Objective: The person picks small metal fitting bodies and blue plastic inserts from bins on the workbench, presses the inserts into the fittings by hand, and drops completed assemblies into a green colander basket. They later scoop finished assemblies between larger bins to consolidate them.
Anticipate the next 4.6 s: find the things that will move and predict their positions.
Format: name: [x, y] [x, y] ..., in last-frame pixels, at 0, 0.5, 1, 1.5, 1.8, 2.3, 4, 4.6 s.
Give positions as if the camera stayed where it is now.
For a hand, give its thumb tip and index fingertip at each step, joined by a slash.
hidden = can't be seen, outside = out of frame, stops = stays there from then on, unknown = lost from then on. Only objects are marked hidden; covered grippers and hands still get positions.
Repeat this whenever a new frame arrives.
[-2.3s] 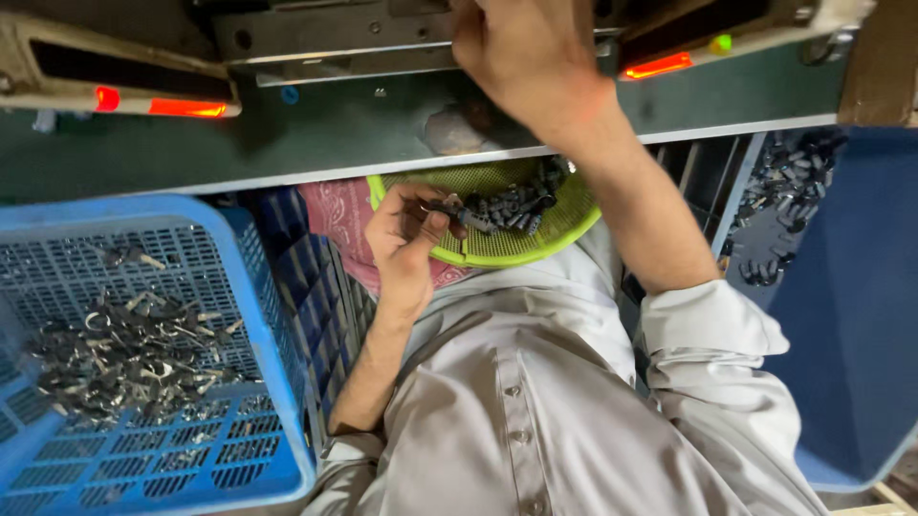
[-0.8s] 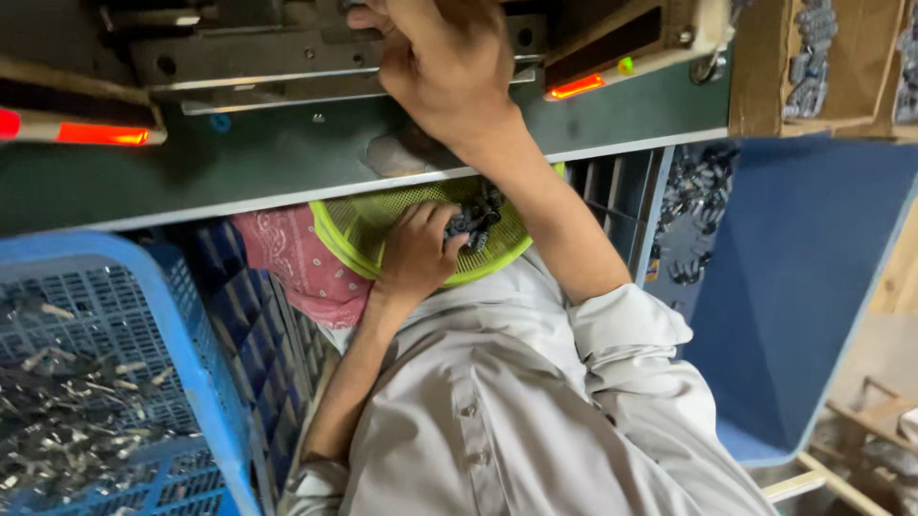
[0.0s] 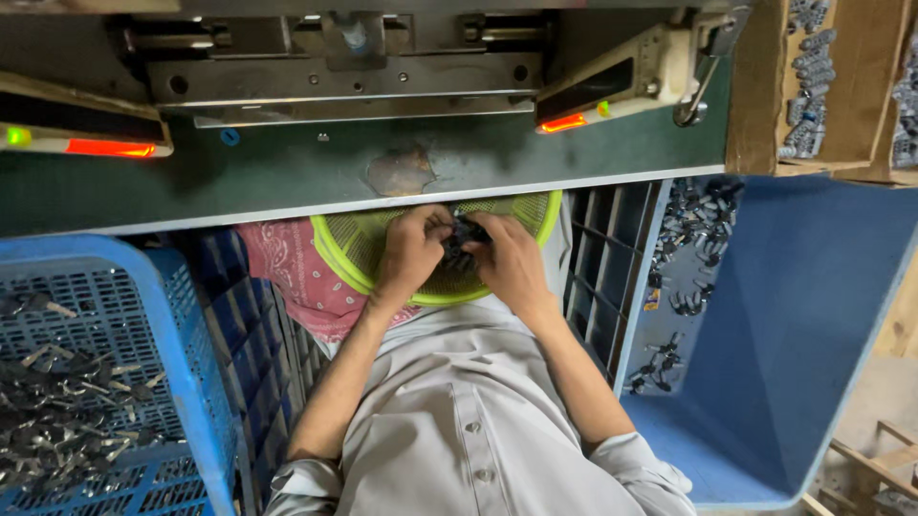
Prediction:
small metal cylinder with blue cap: hidden hidden [465, 255] [444, 308] [413, 276] [435, 262] hidden hidden
left hand: [442, 230]/[446, 220] [430, 243]/[432, 216] [452, 262]/[443, 247] [407, 379]/[414, 329] [390, 294]/[368, 263] [423, 279]/[397, 287] [426, 268]/[454, 250] [419, 268]/[422, 250]
right hand: [470, 243]/[471, 211] [465, 242]/[453, 210] [482, 261]/[475, 242] [450, 295]/[455, 272] [431, 268]/[437, 246] [434, 266]/[457, 249] [419, 139]/[394, 115] [459, 252]/[474, 239]

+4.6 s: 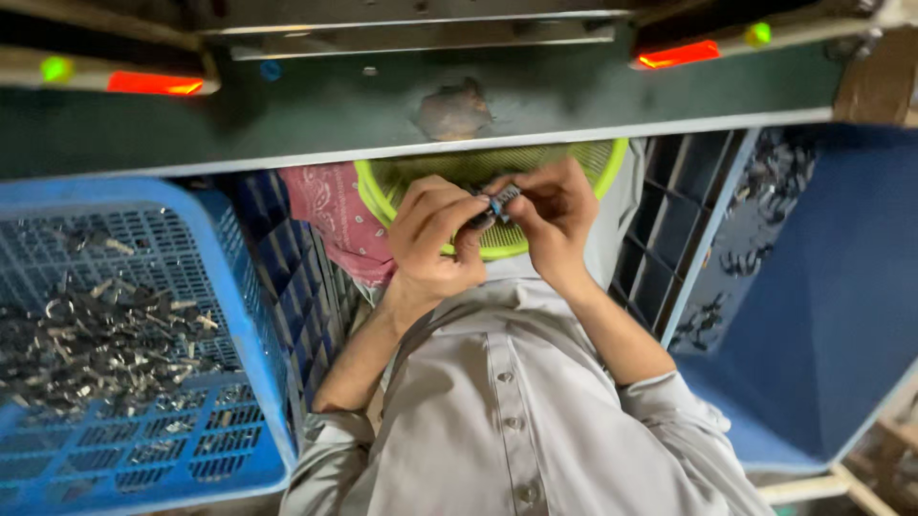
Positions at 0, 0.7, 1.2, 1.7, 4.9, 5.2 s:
small metal cylinder with blue cap: [503, 201] [494, 127] hidden hidden hidden hidden
left hand: [470, 216]/[477, 198] [408, 220]/[407, 210] [409, 249]/[430, 251] [448, 229]/[450, 235] unknown
right hand: [510, 200]/[527, 186] [495, 146]/[528, 103] outside [485, 31]/[468, 6] [507, 199]/[503, 165] [495, 212]/[500, 174]

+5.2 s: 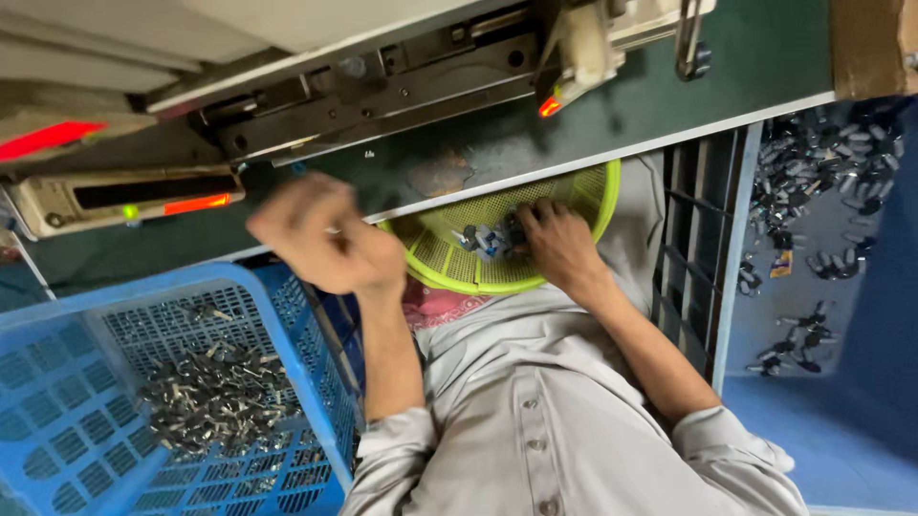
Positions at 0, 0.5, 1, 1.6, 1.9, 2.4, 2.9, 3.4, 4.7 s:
small metal cylinder with blue cap: hidden hidden hidden hidden hidden [467, 257] [460, 260] [497, 246] hidden
left hand: [345, 193]/[343, 182] [445, 257]/[451, 241] [479, 253]/[478, 241] [495, 263]/[489, 252] [484, 278]/[490, 263] [440, 261]/[442, 248] [456, 268]/[441, 261] [472, 264]/[465, 250] [475, 249]/[478, 244]
right hand: [525, 248]/[523, 212] [543, 265]/[534, 244] [535, 247]/[514, 218] [535, 245]/[554, 226] [538, 234]/[554, 222] unknown

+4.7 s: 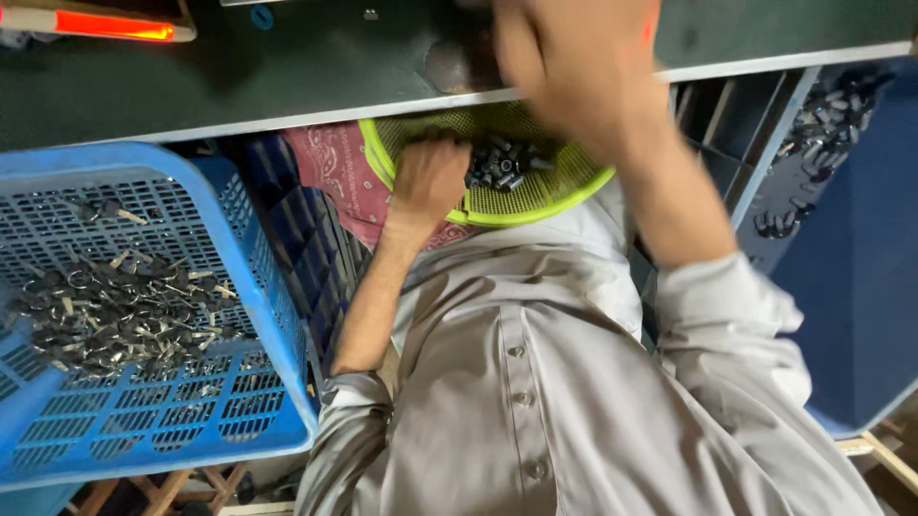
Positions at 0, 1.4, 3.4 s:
left hand: [453, 165]/[457, 159] [525, 198]/[515, 170] [437, 137]/[399, 76]

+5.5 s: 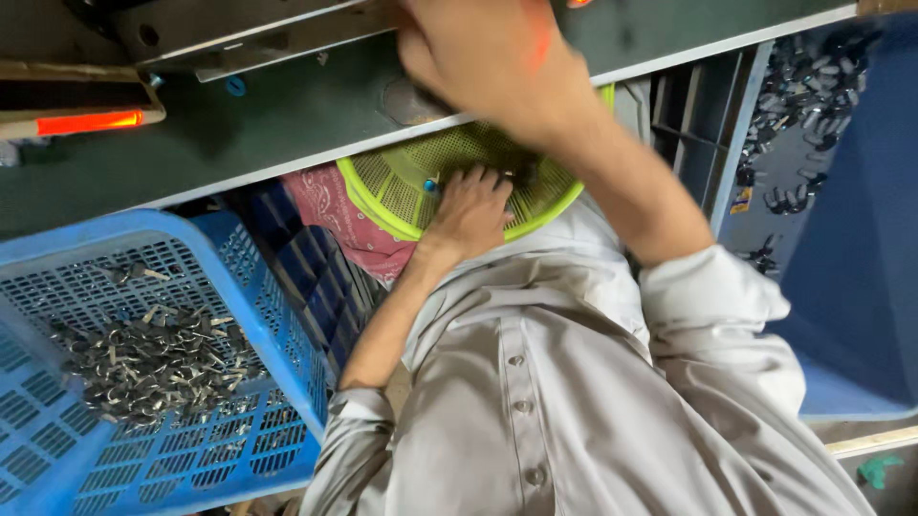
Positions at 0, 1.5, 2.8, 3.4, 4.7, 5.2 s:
left hand: [512, 218]/[504, 195] [447, 202]/[452, 174] [492, 264]/[493, 256] [464, 220]/[470, 212] [435, 199]/[444, 187] [459, 187]/[453, 174]
right hand: [413, 22]/[393, 12] [488, 200]/[489, 189] [492, 199]/[491, 182] [505, 215]/[514, 191] [487, 94]/[483, 91] [480, 202]/[490, 175]

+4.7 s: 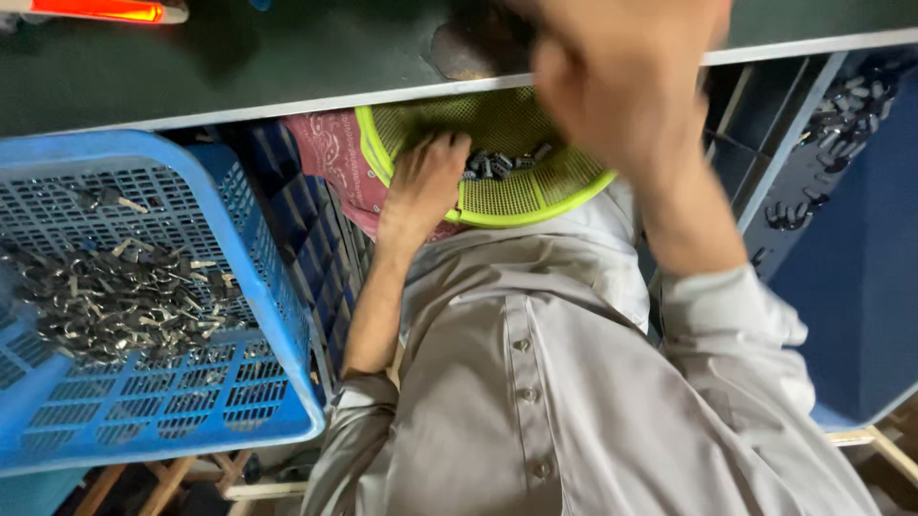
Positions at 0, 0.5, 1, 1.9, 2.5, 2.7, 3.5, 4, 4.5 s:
small metal cylinder with blue cap: hidden [490, 153] [482, 165] [594, 156] hidden hidden hidden hidden hidden
small metal cylinder with blue cap: hidden [499, 173] [534, 165] hidden hidden hidden hidden hidden hidden
left hand: [448, 164]/[459, 152] [483, 156]/[480, 141] [481, 167]/[482, 150] [595, 146]/[638, 138] [588, 172]/[646, 121] [570, 169]/[621, 129] [462, 148]/[454, 126] [469, 188]/[479, 171] [466, 198]/[476, 194]
right hand: [542, 57]/[539, 53] [502, 175]/[519, 148] [528, 167]/[541, 147] [598, 181]/[590, 153] [620, 192]/[627, 158] [608, 182]/[604, 150] [607, 164]/[602, 148] [525, 182]/[508, 154] [493, 208]/[495, 180]

